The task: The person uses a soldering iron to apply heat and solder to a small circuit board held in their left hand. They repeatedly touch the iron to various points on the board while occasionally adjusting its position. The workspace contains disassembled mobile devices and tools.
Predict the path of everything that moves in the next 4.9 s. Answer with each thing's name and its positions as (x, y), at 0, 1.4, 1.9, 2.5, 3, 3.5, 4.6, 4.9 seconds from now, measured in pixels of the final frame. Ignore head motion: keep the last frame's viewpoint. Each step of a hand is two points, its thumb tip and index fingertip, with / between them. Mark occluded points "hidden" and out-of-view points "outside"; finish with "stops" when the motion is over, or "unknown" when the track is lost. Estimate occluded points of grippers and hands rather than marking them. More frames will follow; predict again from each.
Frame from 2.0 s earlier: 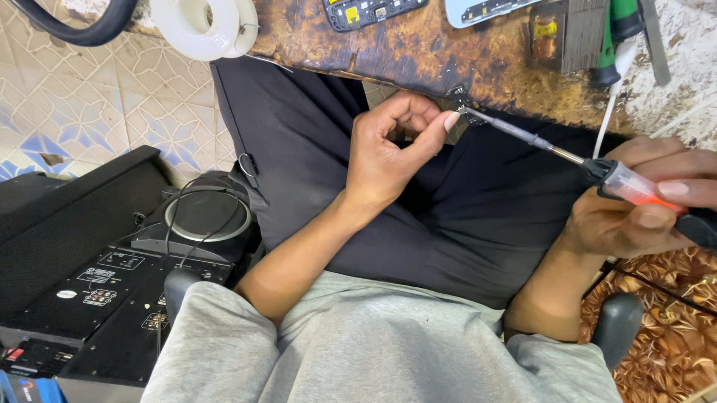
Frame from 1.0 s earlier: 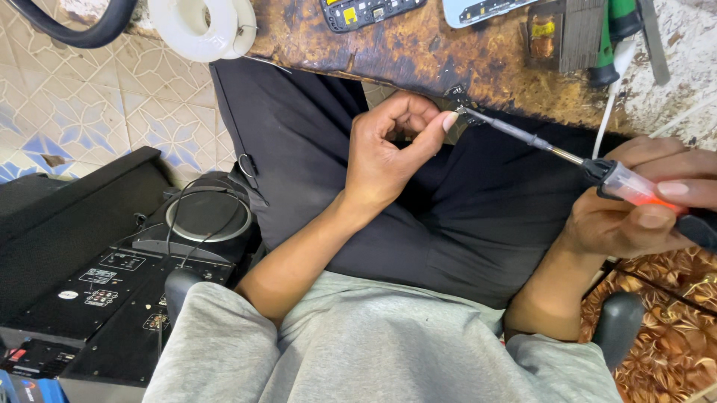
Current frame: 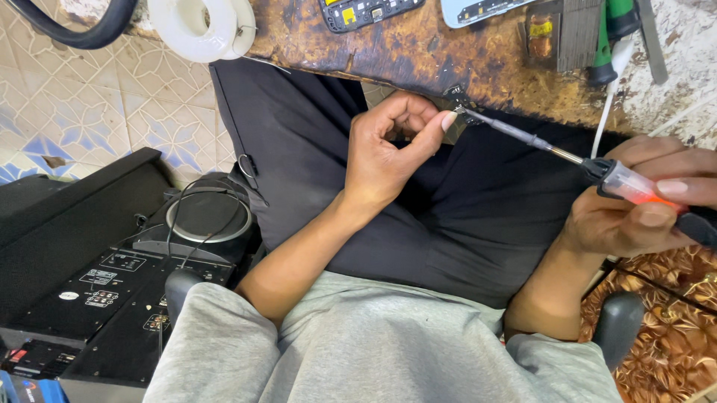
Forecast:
soldering iron with glowing red handle: (597, 169) (673, 166) (639, 144) (634, 153) (609, 156) (615, 156) (617, 160) (621, 156)
small black circuit board: (462, 105) (428, 95) stops
left hand: (450, 118)/(436, 129) (410, 113)/(409, 126) (408, 108)/(397, 125) (413, 111)/(401, 118) (413, 110)/(398, 117) (414, 111)/(398, 116) (414, 111)/(399, 115) (409, 107)/(398, 114)
right hand: (652, 204)/(647, 199) outside outside (706, 183)/(683, 160) (711, 181)/(655, 161) outside/(704, 167) outside (701, 189)/(679, 172)

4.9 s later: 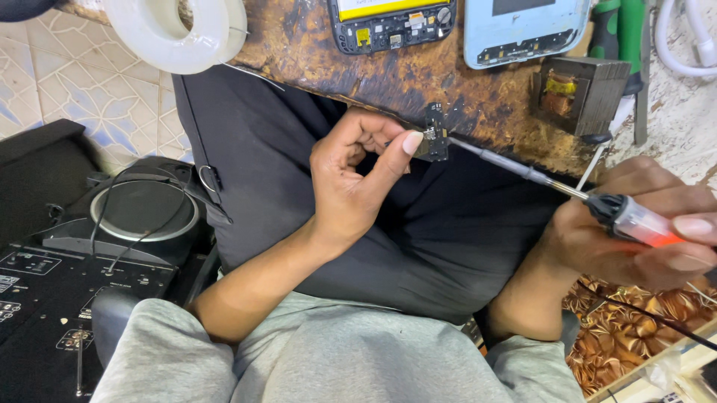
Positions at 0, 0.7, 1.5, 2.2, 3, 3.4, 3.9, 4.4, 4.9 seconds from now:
soldering iron with glowing red handle: (605, 208) (594, 234) (593, 206) (593, 204) (591, 206) (589, 209) (601, 216) (635, 248) (653, 226)
small black circuit board: (436, 132) (441, 132) (443, 130) (443, 130) (445, 129) (444, 129) (444, 129) (453, 109) (464, 103)
left hand: (414, 137)/(401, 142) (416, 141)/(411, 142) (423, 141)/(412, 148) (423, 142)/(412, 148) (425, 142)/(413, 148) (424, 142)/(413, 149) (422, 142)/(412, 148) (438, 132)/(409, 138) (439, 113)/(437, 95)
right hand: (676, 254)/(651, 229) (674, 281)/(631, 265) (669, 254)/(628, 235) (658, 226)/(630, 233) (675, 257)/(636, 237) (672, 258)/(634, 239) (683, 281)/(636, 245) (680, 304)/(633, 274) (694, 275)/(688, 240)

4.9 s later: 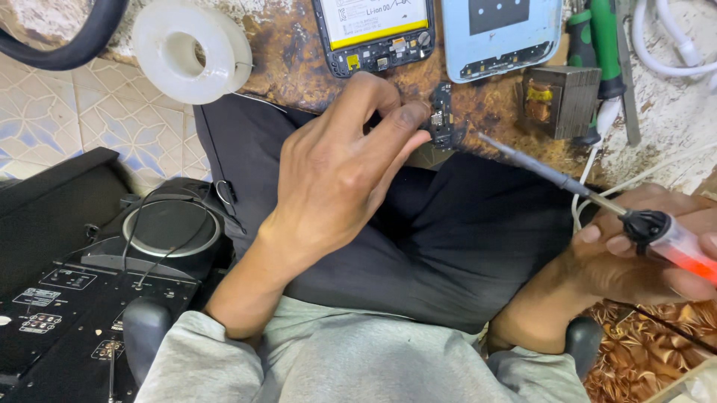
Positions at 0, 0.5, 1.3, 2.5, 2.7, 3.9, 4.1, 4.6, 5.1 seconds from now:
soldering iron with glowing red handle: (645, 225) (593, 221) (588, 212) (588, 215) (587, 224) (572, 275) (569, 277) (527, 274) (521, 271)
small black circuit board: (441, 115) (440, 139) (439, 141) stops
left hand: (420, 125)/(416, 109) (414, 118)/(435, 110) (417, 121)/(437, 113) (416, 125)/(434, 117) (417, 124)/(435, 116) (410, 122)/(430, 112) stops
right hand: (690, 273)/(681, 237) (665, 249)/(641, 241) (633, 238)/(638, 219) (665, 274)/(637, 225) (645, 274)/(628, 245) (620, 353)/(617, 306) (602, 343)/(600, 303) (529, 336)/(562, 325) (518, 338)/(546, 316)

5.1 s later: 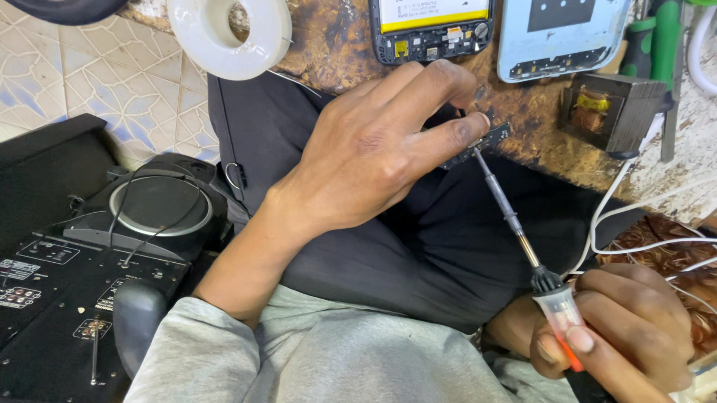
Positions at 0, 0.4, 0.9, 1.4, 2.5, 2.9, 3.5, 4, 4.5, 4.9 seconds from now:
soldering iron with glowing red handle: (546, 281) (544, 280) (542, 279) (540, 276) (576, 298) (630, 317) (629, 258) (631, 250) stops
small black circuit board: (479, 144) (478, 144) (479, 143) (477, 145) (491, 146) stops
left hand: (457, 120)/(476, 117) (457, 123)/(475, 118) (458, 121)/(477, 118) (458, 121)/(473, 119) (452, 114)/(468, 123) (450, 166)/(452, 157) (459, 170)/(446, 170) stops
right hand: (540, 349)/(567, 328) (539, 353)/(565, 326) (534, 342)/(553, 321) (540, 343)/(552, 306) (583, 369)/(608, 336) (687, 401)/(688, 345) (698, 310)/(666, 280) (711, 297)/(653, 275) (706, 299)/(650, 278) (709, 297)/(655, 276)

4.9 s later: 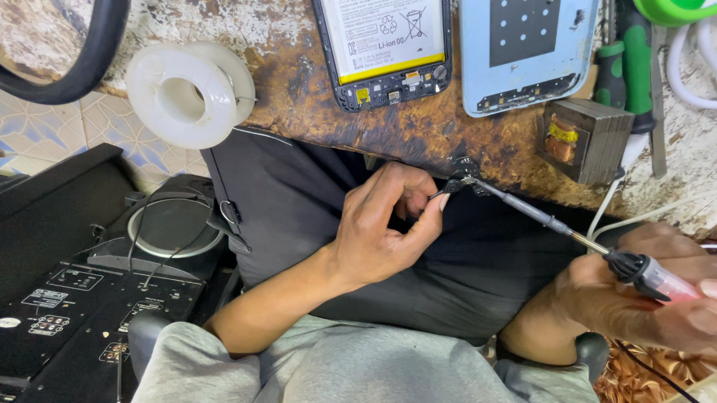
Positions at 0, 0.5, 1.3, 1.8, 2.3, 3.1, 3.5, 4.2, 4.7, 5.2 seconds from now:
soldering iron with glowing red handle: (626, 265) (619, 273) (618, 284) (643, 279) (658, 279) (614, 294) (576, 317) (562, 307) stops
small black circuit board: (469, 177) (470, 175) (470, 175) (478, 178) (467, 150) (476, 166) (470, 169) stops
left hand: (439, 195)/(428, 198) (439, 195)/(428, 198) (437, 196)/(427, 202) (440, 194)/(427, 184) (423, 135)/(430, 109) (435, 152)/(459, 151) stops
right hand: (707, 319)/(656, 291) (696, 332)/(656, 296) (689, 347)/(671, 311) (712, 343)/(654, 293) outside/(662, 286) (697, 368)/(644, 321) (603, 398)/(626, 361) (568, 356)/(603, 363) (566, 361)/(595, 361) (575, 371)/(600, 362)

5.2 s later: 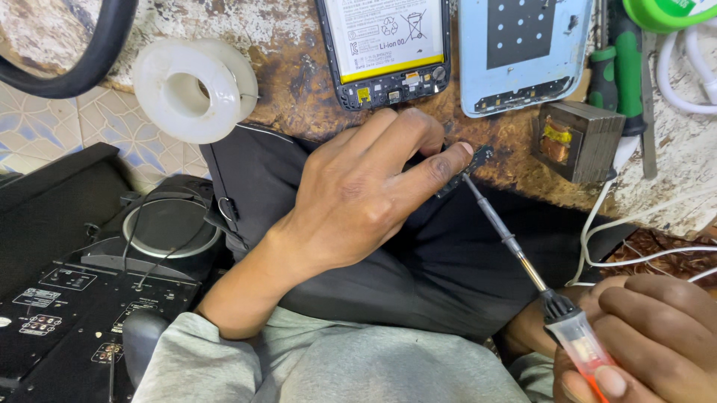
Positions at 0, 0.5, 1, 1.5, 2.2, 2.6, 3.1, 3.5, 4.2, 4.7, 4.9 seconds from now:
soldering iron with glowing red handle: (558, 307) (555, 304) (555, 304) (554, 304) (554, 305) (554, 304) (563, 307) (604, 315) (596, 255) (667, 285) (652, 265)
small black circuit board: (469, 167) (469, 167) (468, 167) (468, 167) (469, 167) (469, 167) (470, 166) (462, 175) (475, 170) (469, 198) (468, 188)
left hand: (447, 149)/(461, 145) (448, 150)/(461, 145) (448, 150)/(461, 145) (447, 151)/(459, 146) (446, 151)/(459, 146) (446, 150)/(459, 145) (445, 147)/(456, 148) (432, 156)/(456, 150) (431, 166)/(453, 160) (452, 211)/(444, 201) (457, 202)/(444, 190)
right hand: (576, 367)/(600, 360) (562, 369)/(592, 360) (570, 364)/(592, 358) (564, 364)/(595, 358) (564, 357)/(590, 355) (565, 364)/(590, 357) (588, 353)/(629, 382) (687, 402)/(671, 359) (676, 288)/(661, 282) outside/(672, 292) outside/(696, 280)

